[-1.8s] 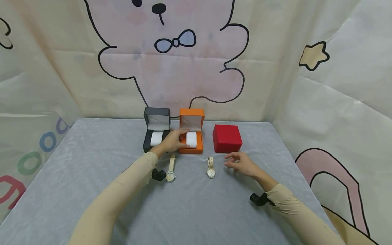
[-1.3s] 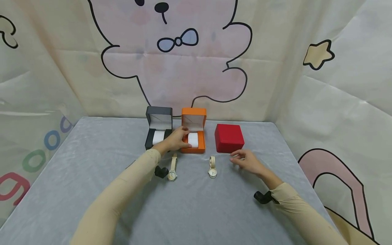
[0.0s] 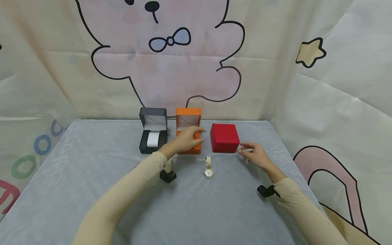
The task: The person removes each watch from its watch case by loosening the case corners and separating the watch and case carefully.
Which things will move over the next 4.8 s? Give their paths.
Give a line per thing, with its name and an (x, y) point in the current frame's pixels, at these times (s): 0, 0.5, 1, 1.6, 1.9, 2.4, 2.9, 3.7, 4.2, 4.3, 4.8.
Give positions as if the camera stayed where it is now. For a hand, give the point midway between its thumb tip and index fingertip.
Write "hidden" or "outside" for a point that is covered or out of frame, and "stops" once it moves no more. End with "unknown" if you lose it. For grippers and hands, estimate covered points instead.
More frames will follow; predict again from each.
left hand: (208, 136) (218, 135) (221, 135) (224, 137) (224, 137) (224, 135) (224, 133) (225, 130) (226, 127) (225, 126) (225, 120)
right hand: (242, 149) (236, 146) (234, 147) (234, 148) (233, 148) (234, 147) (234, 142) stops

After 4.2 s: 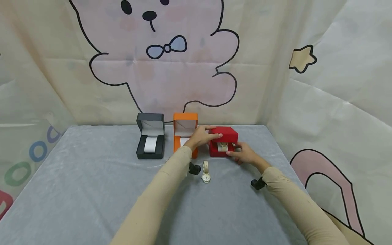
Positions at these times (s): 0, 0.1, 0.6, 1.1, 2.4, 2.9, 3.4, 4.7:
left hand: (223, 131) (222, 130) (222, 124) (219, 118) (216, 120) (215, 125) (221, 137) (223, 143)

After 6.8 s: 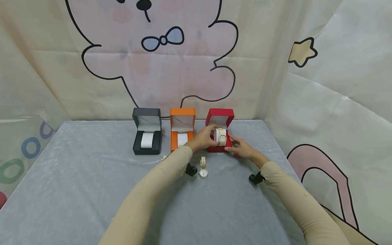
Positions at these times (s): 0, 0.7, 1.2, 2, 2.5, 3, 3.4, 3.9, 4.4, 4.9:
gold watch with squarish face: (222, 137) (221, 132) (220, 133) (215, 135) (212, 137) (209, 138) (207, 140) (202, 142) (200, 144) (200, 145)
white watch cushion: (220, 137) (219, 134) (218, 135) (213, 138) (210, 139) (208, 142) (206, 143) (201, 145) (199, 146) (199, 148)
left hand: (222, 137) (220, 131) (219, 132) (214, 134) (211, 136) (208, 138) (207, 140) (201, 142) (199, 144) (197, 145)
right hand: (230, 141) (229, 140) (229, 140) (229, 140) (232, 138) (232, 136) (224, 140) (217, 142) (205, 145) (201, 147)

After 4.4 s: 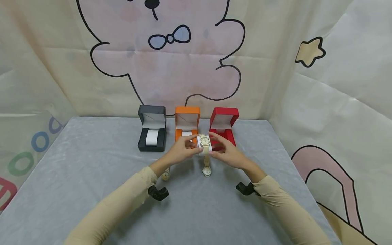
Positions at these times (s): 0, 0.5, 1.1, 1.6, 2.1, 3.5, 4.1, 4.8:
white watch cushion: (203, 144) (204, 146) (202, 149) (201, 150) (201, 149) (198, 150) stops
left hand: (203, 143) (202, 143) (202, 147) (201, 149) (202, 148) (197, 148) stops
right hand: (210, 144) (205, 146) (202, 149) (201, 150) (202, 149) (200, 150) (201, 149) (202, 148)

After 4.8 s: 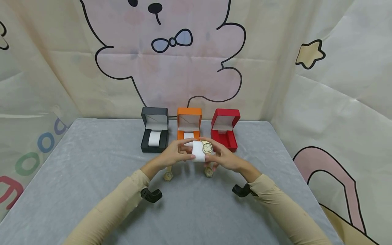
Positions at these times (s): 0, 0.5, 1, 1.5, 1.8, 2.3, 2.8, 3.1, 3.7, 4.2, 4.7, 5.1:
gold watch with squarish face: (207, 148) (208, 149) (208, 149) (209, 151) (209, 151) (215, 147) (223, 147) (226, 149) (230, 151) (234, 153) (238, 156) (242, 159)
white watch cushion: (198, 151) (199, 152) (198, 152) (199, 152) (199, 153) (197, 149) (199, 148) (200, 147) (203, 145) (205, 145) (208, 145) (211, 144)
left hand: (197, 148) (198, 149) (197, 149) (198, 150) (198, 151) (196, 148) (197, 146) (198, 145) (202, 143) (205, 144) (208, 143) (211, 143)
right hand: (204, 148) (206, 148) (206, 146) (208, 147) (208, 148) (214, 143) (222, 143) (225, 145) (230, 146) (234, 149) (239, 153) (243, 155)

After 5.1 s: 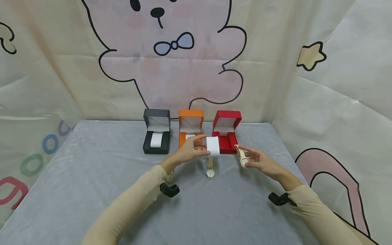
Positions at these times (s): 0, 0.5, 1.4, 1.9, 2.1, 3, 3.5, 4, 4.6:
gold watch with squarish face: (244, 160) (252, 162) (256, 166) (255, 168) stops
white watch cushion: (213, 146) (218, 147) (223, 146) (225, 144) (225, 144) (226, 143) (227, 143) stops
left hand: (212, 145) (218, 145) (223, 144) (225, 142) (225, 142) (226, 140) (229, 140) stops
right hand: (244, 156) (252, 159) (257, 163) (256, 165) (255, 166) (255, 167) (256, 163) (256, 160) (257, 158)

